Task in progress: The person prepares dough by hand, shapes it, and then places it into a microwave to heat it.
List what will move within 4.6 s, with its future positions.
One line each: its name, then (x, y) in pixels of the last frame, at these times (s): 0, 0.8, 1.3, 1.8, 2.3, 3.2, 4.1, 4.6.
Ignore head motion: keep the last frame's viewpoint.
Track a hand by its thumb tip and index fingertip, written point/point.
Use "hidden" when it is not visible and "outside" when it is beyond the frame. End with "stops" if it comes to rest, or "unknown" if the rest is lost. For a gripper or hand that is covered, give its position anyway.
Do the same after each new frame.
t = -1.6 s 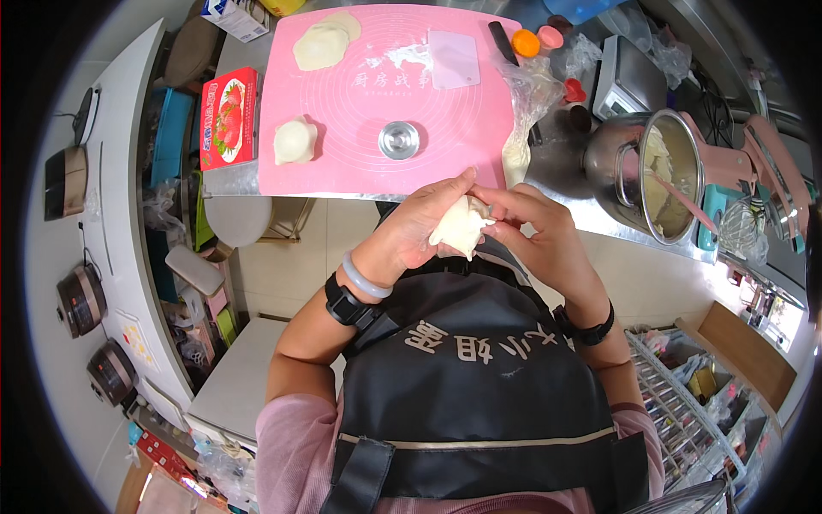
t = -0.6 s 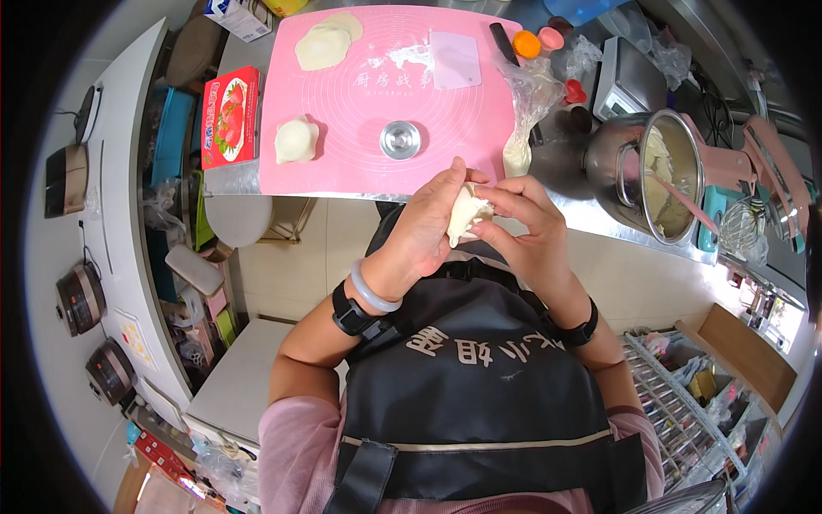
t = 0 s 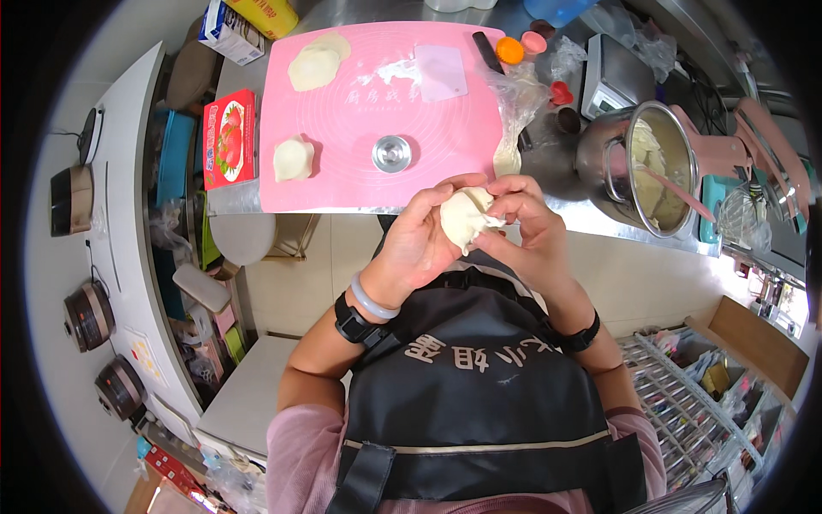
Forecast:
round filled dough ball: (467, 217) (497, 215) (526, 215) (528, 223) (496, 233) (470, 217) (470, 223) (477, 213)
left hand: (445, 185)/(482, 180) (496, 204)/(506, 178) (523, 206)/(527, 178) (527, 220)/(533, 196) (508, 236)/(513, 203) (481, 202)/(491, 187) (473, 190)/(496, 158) (478, 184)/(493, 178)
right hand: (479, 234)/(490, 215) (659, 188)/(668, 176) (644, 204)/(649, 205) (595, 254)/(602, 246) (527, 245)/(525, 217) (499, 225)/(503, 208) (472, 216)/(474, 152) (504, 248)/(509, 234)

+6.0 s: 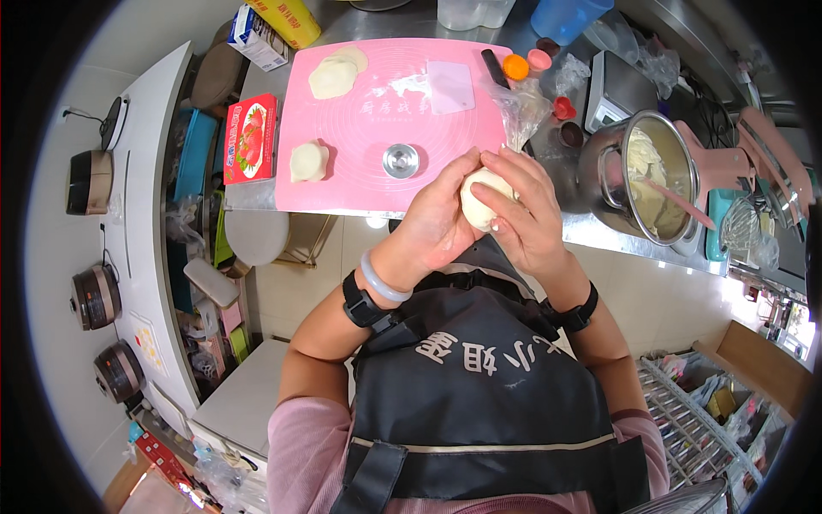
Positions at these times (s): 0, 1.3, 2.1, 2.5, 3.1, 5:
round filled dough ball: (487, 199) (516, 169) (506, 146) (497, 158) (484, 154) (340, 149)
left hand: (464, 151)/(496, 153) (455, 120)/(517, 128) (531, 181)/(494, 99) (508, 182)/(510, 132) (501, 182)/(493, 125) (346, 144)/(377, 136)
right hand: (480, 224)/(478, 183) (533, 157)/(517, 140) (520, 123)/(483, 111) (511, 127)/(474, 120) (505, 126)/(470, 121) (364, 167)/(357, 137)

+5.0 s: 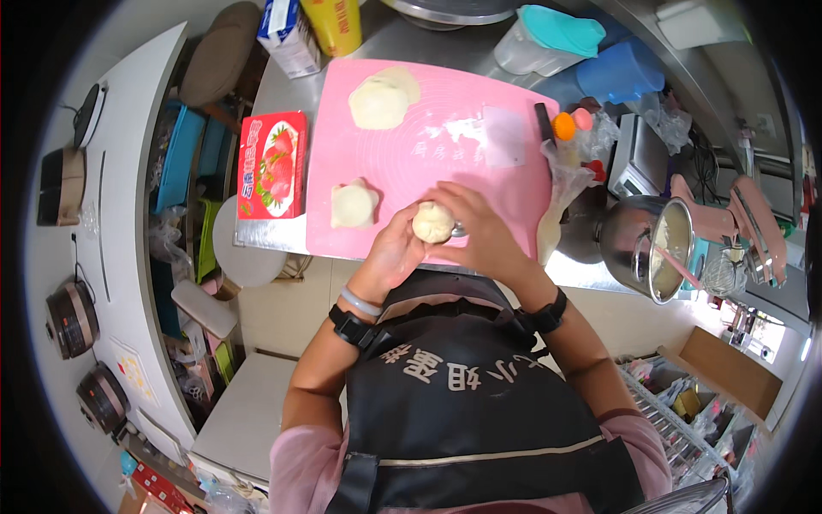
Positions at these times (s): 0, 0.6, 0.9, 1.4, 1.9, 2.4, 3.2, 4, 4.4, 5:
round filled dough ball: (433, 222) (502, 197) stops
clear plastic bag of dough: (574, 153) (574, 153) (574, 153) (568, 157) (581, 144) (552, 208) (514, 226) (502, 223) (501, 221) (588, 157)
left hand: (417, 202)/(448, 195) (394, 223)/(405, 226) (371, 218)/(378, 239) (378, 222)/(384, 225) (526, 199)/(515, 144) (530, 220)/(520, 215) (495, 229)/(496, 218) (488, 224)/(482, 226) (490, 222)/(481, 228) (384, 223)/(394, 241)
right hand: (441, 234)/(440, 202) (493, 209)/(509, 173) (546, 175)/(547, 172) (564, 159)/(573, 162) (585, 140)/(589, 120) (542, 194)/(533, 187) (527, 197)/(515, 195) (505, 198)/(495, 201) (498, 190)/(487, 204) (547, 130)/(558, 119)

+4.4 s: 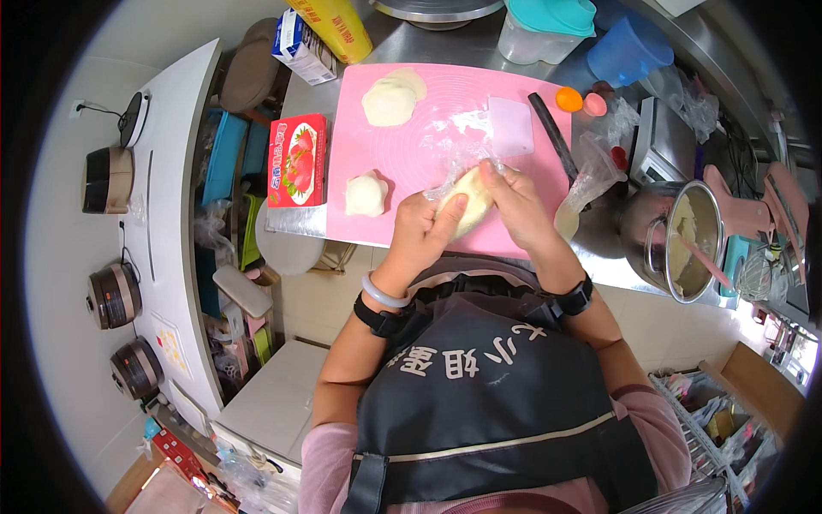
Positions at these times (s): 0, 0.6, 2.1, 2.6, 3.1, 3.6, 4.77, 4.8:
round filled dough ball: (512, 184) (512, 184) (512, 184) (512, 184) (512, 184) (512, 184) (447, 200) (447, 200)
clear plastic bag of dough: (467, 197) (590, 138) (580, 129) stops
flat round dough wrapper: (389, 102) (389, 102) (420, 176) (414, 202) (421, 171) (387, 103) stops
left hand: (465, 200)/(462, 208) (388, 211)/(399, 228) (384, 177)/(396, 176) (376, 187)/(400, 176) (383, 224)/(391, 218) (381, 226)/(389, 221) (424, 165)/(464, 170) (423, 166)/(463, 171)
right hand: (474, 170)/(470, 186) (544, 114)/(557, 103) (410, 147)/(411, 151) (414, 163)/(420, 147) (408, 158)/(411, 153) (510, 167)/(524, 141) (495, 205)/(499, 170) (496, 196)/(501, 164)

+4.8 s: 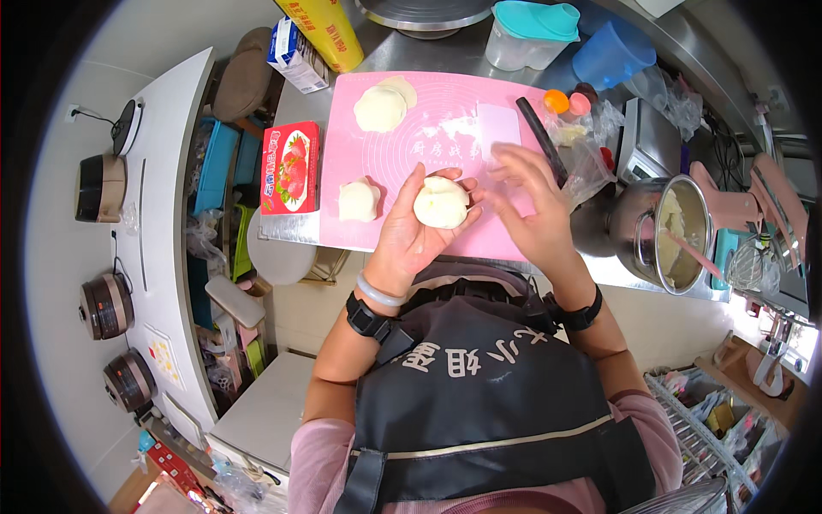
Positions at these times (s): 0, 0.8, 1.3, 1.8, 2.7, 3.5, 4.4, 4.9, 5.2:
round filled dough ball: (441, 203) (444, 229) (453, 177) (497, 172) (512, 233) (544, 327) (505, 273) (492, 217) (611, 312)
left hand: (419, 167)/(458, 171) (424, 184)/(461, 191) (418, 161)/(458, 154) (418, 181)/(415, 156) (445, 221)/(456, 216) (497, 262)/(522, 258) (425, 278)/(442, 280) (335, 249)/(354, 250) (343, 229)/(351, 234)
right hand: (491, 194)/(495, 162) (460, 211)/(452, 199) (476, 159)/(453, 149) (514, 148)/(502, 142) (528, 208)/(527, 209) (500, 320)/(548, 284) (491, 250)/(516, 226) (491, 223)/(521, 199) (513, 240)/(522, 240)

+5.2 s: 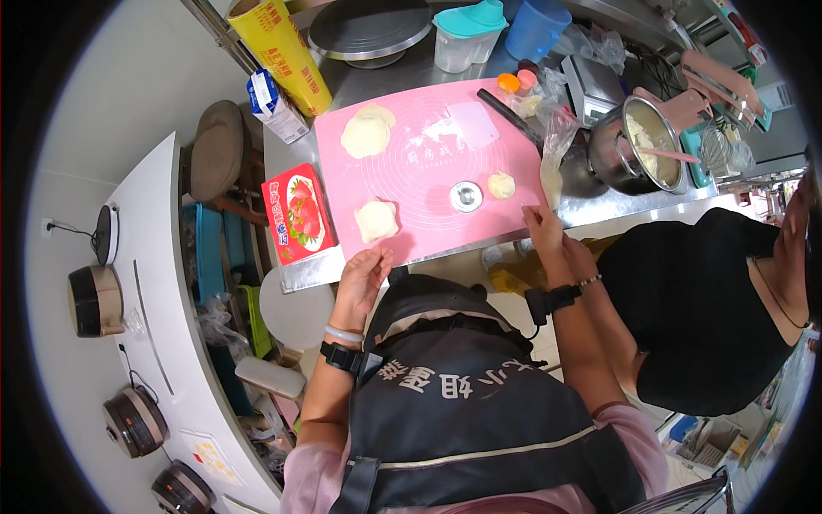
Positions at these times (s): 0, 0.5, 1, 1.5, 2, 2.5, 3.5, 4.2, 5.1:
left hand: (373, 247)/(381, 251) (363, 203)/(406, 200) (376, 209)/(402, 206) (406, 214)/(427, 217) (467, 260)/(486, 265) (526, 309)/(535, 314) (476, 316)/(489, 317) (472, 306)/(484, 304) (355, 212)/(370, 213)
right hand: (521, 211)/(528, 209) (522, 223)/(513, 213) (498, 255)/(498, 244) (500, 291)/(504, 279) (521, 364)/(520, 363) (492, 429)/(482, 437) (501, 410)/(500, 410) (507, 416)/(506, 421) (432, 252)/(437, 247)

